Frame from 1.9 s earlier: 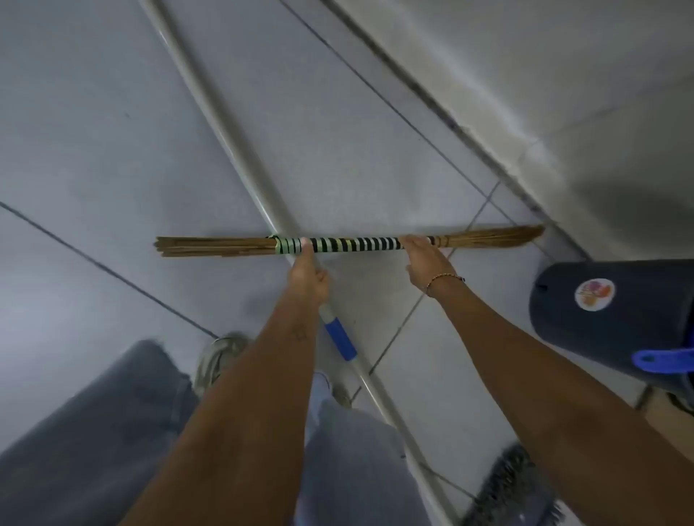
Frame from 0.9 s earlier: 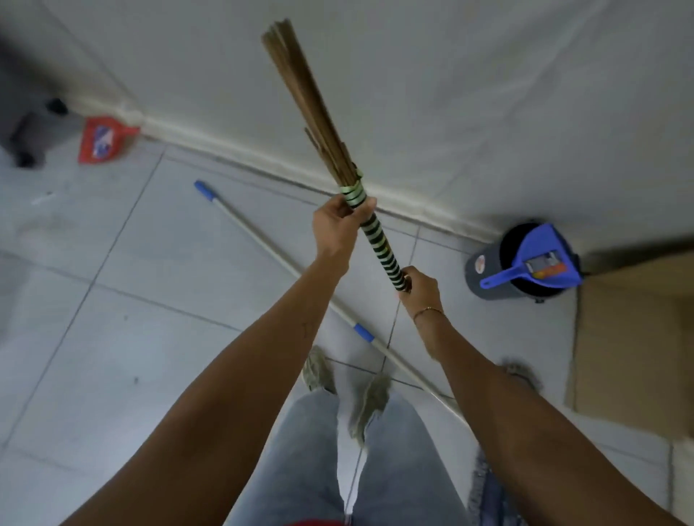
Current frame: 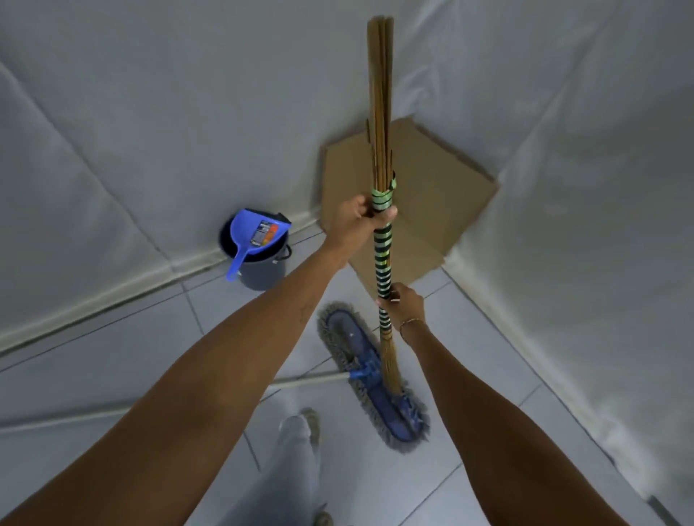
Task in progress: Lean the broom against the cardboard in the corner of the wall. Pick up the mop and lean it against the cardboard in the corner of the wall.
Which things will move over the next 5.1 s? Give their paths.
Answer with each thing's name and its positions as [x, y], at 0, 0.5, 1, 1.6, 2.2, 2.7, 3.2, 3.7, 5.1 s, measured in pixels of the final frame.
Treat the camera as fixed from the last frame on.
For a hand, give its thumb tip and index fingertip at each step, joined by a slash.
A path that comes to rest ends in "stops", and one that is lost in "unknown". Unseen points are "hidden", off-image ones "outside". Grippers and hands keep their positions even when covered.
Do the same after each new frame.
straw broom with green and black striped grip: [383, 244] [447, 204] [489, 179] [465, 133] [419, 137] [402, 148] [398, 128] [397, 138] [397, 138]
left hand: [392, 215]/[384, 210] [478, 165]/[472, 161] [533, 139]/[524, 137] [505, 84]/[498, 84] [437, 98]/[432, 97] [418, 116]/[412, 113] [407, 126]/[398, 122] [422, 131]/[414, 141] [474, 366]/[465, 367]
right hand: [376, 301]/[384, 295] [440, 247]/[446, 244] [494, 209]/[495, 208] [473, 152]/[475, 153] [422, 146]/[423, 148] [403, 153]/[404, 155] [408, 144]/[403, 143] [442, 145]/[436, 149] [499, 334]/[495, 335]

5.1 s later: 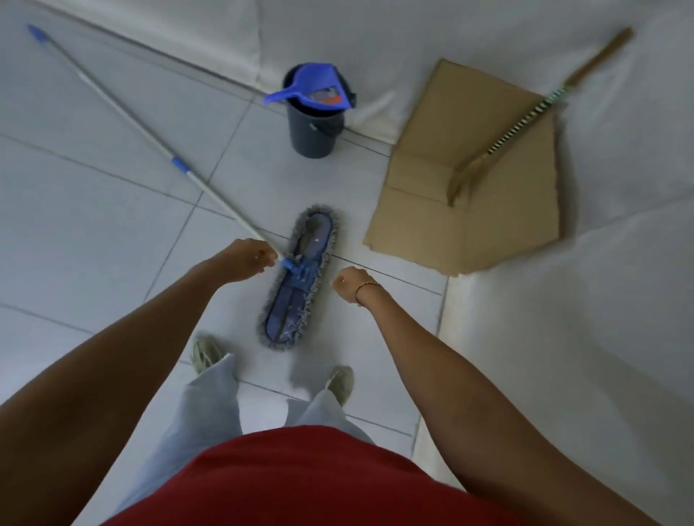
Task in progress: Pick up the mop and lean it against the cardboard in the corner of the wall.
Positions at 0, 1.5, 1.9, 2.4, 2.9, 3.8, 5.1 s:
blue flat mop with long white handle: [181, 165] [181, 165] [179, 163] [163, 119] outside outside [518, 25]
left hand: [268, 260]/[271, 260] [44, 34]/[54, 39] [138, 128]/[143, 134] [109, 52]/[117, 57] outside outside outside
right hand: [335, 281]/[341, 288] [144, 87]/[149, 98] [185, 173]/[196, 171] [184, 150]/[185, 149] [159, 5]/[173, 10] [257, 64]/[271, 69] [484, 63]/[486, 68]

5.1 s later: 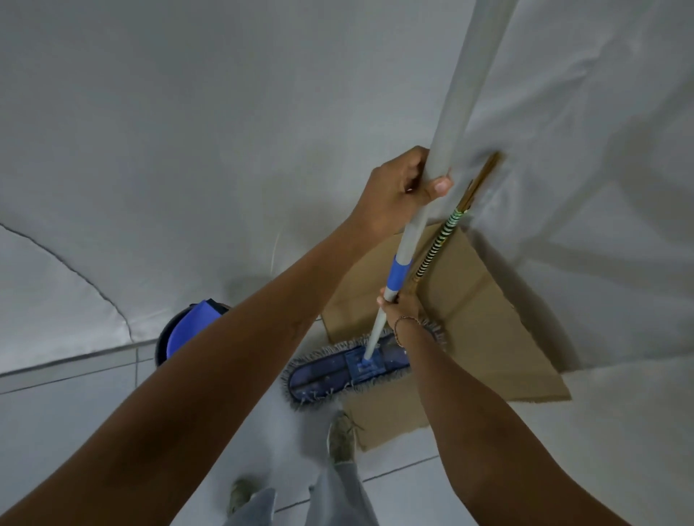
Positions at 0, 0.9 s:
blue flat mop with long white handle: [398, 275] [396, 219]
left hand: [438, 186]/[431, 180] [417, 131]/[412, 128]
right hand: [379, 301]/[383, 294] [383, 253]/[387, 253]

